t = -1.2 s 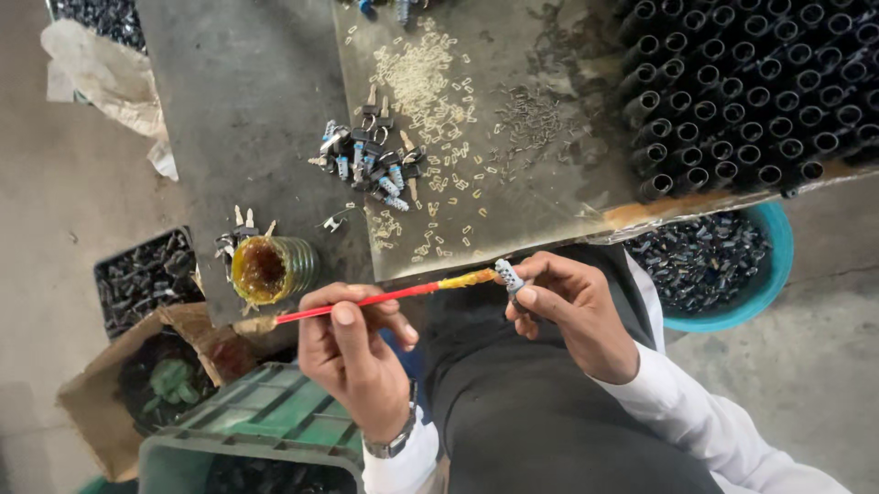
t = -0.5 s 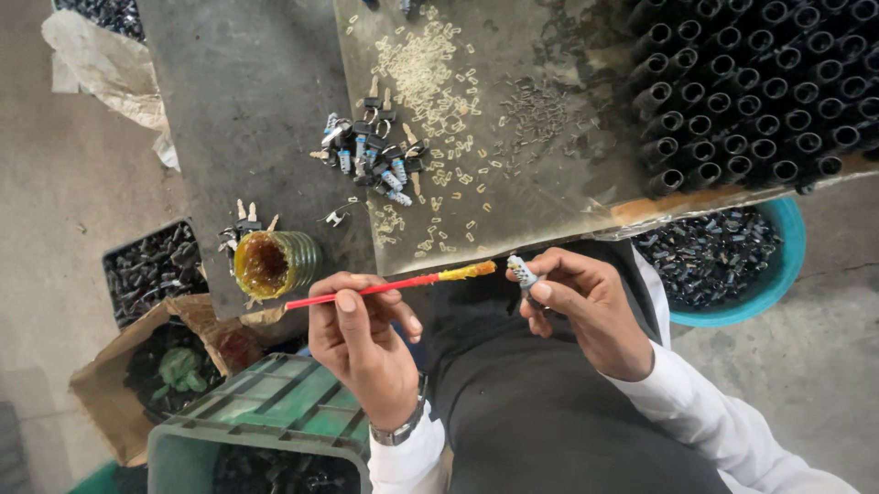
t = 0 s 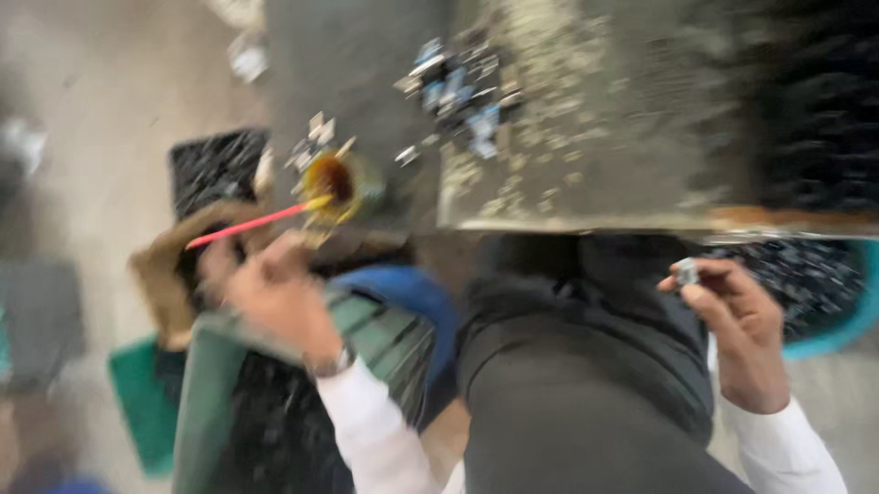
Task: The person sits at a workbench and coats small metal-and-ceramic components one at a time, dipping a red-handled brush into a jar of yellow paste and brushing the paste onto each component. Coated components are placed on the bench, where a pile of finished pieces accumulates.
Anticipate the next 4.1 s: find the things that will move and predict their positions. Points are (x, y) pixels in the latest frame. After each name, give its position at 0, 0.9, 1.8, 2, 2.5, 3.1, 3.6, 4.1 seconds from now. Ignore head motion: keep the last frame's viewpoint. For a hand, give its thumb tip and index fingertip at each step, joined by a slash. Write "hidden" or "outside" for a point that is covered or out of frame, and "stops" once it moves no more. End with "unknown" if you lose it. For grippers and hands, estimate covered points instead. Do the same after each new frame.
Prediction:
red-handled brush: (261, 221) (283, 219) stops
small grey lock cylinder: (685, 272) hidden hidden hidden (661, 263) (645, 263) (640, 271) (627, 270)
blue-grey lock cylinder with keys: (489, 144) (476, 139) (465, 155) stops
left hand: (264, 248)/(256, 255) (503, 129)/(475, 120) (597, 234)/(588, 214) (581, 172)/(585, 138) (601, 229)/(597, 191) (606, 262)/(613, 247) (627, 277)/(627, 264) (627, 275)/(616, 263)
right hand: (694, 291)/(684, 272) (694, 283)/(710, 255) (596, 261)/(612, 227) (624, 266)/(615, 251) (664, 276)/(635, 243) (642, 280)/(650, 261) (628, 295)/(639, 269) (626, 294)/(632, 268)

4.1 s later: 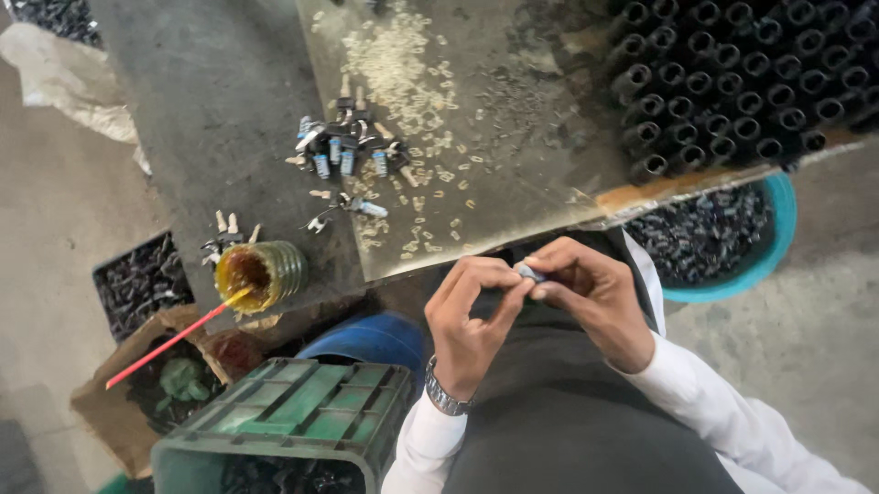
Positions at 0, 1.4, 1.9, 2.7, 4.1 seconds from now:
red-handled brush: (179, 338) (139, 370) (336, 306) (368, 313) (187, 377)
small grey lock cylinder: (529, 273) (467, 311) (472, 301) (483, 301) (519, 277)
left hand: (525, 279)/(510, 273) (120, 386)/(126, 377) (290, 309)/(305, 302) (336, 309)/(347, 305) (150, 413)/(171, 398)
right hand: (540, 293)/(537, 268) (479, 329)/(468, 313) (484, 318)/(483, 310) (496, 311)/(496, 309) (533, 288)/(527, 279)

